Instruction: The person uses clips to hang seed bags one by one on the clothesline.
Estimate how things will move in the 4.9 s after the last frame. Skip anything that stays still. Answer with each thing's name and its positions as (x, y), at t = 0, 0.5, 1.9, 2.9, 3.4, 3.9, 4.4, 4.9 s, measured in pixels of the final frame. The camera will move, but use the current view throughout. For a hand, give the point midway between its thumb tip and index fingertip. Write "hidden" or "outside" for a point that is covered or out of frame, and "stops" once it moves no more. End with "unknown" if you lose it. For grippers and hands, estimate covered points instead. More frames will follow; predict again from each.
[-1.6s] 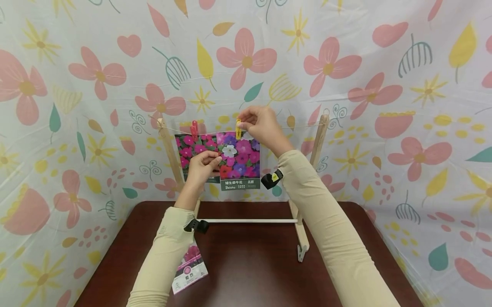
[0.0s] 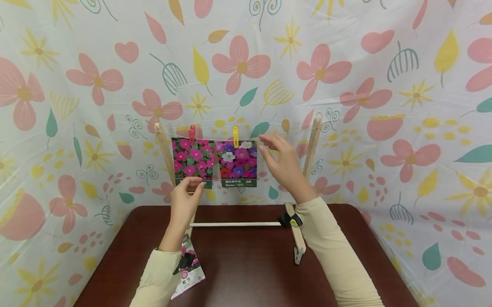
white seed bag with large magenta flower: (188, 268) (188, 268) (188, 268) (183, 264) (183, 264) (183, 264) (183, 262) (186, 255)
gray clip: (298, 255) (298, 255) (298, 255) (299, 247) hidden hidden hidden (296, 241)
left hand: (211, 182) (200, 192) (175, 248) (177, 259) unknown
right hand: (267, 142) (287, 160) (311, 227) (303, 245) (302, 246) (303, 246) (304, 247) (305, 241)

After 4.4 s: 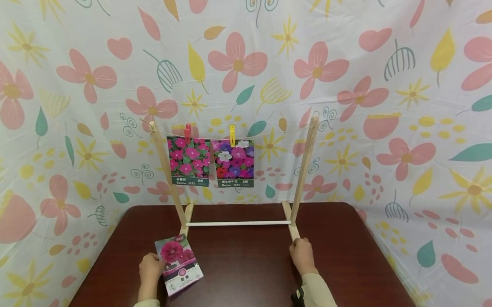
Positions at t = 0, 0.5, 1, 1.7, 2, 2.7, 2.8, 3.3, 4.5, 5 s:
white seed bag with large magenta flower: (179, 263) (183, 257) (193, 246) (206, 233) (214, 227) (228, 212) (231, 209) (243, 197) (273, 172) (278, 170)
gray clip: hidden (293, 241) (298, 235) (297, 223) (295, 217) (297, 199) (298, 195) (304, 175) (306, 134) (298, 124)
left hand: (169, 264) (174, 249) (186, 237) (201, 225) (209, 217) (223, 202) (225, 200) (235, 189) (263, 166) (268, 163)
right hand: (301, 246) (302, 240) (306, 236) (305, 220) (303, 211) (305, 194) (306, 191) (309, 174) (315, 130) (306, 118)

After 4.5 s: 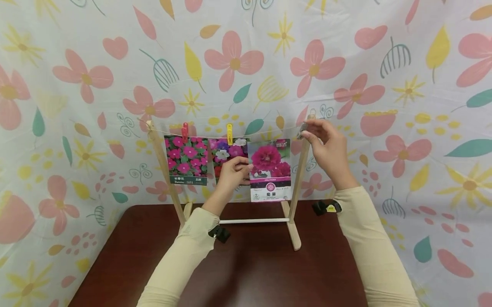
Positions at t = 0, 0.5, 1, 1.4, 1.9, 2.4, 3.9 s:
gray clip: (301, 131) (292, 122) (280, 122) (276, 126) (275, 128) (276, 129) hidden
left hand: (261, 164) (265, 161) (266, 158) (266, 157) stops
right hand: (311, 128) (302, 116) (290, 114) (284, 116) stops

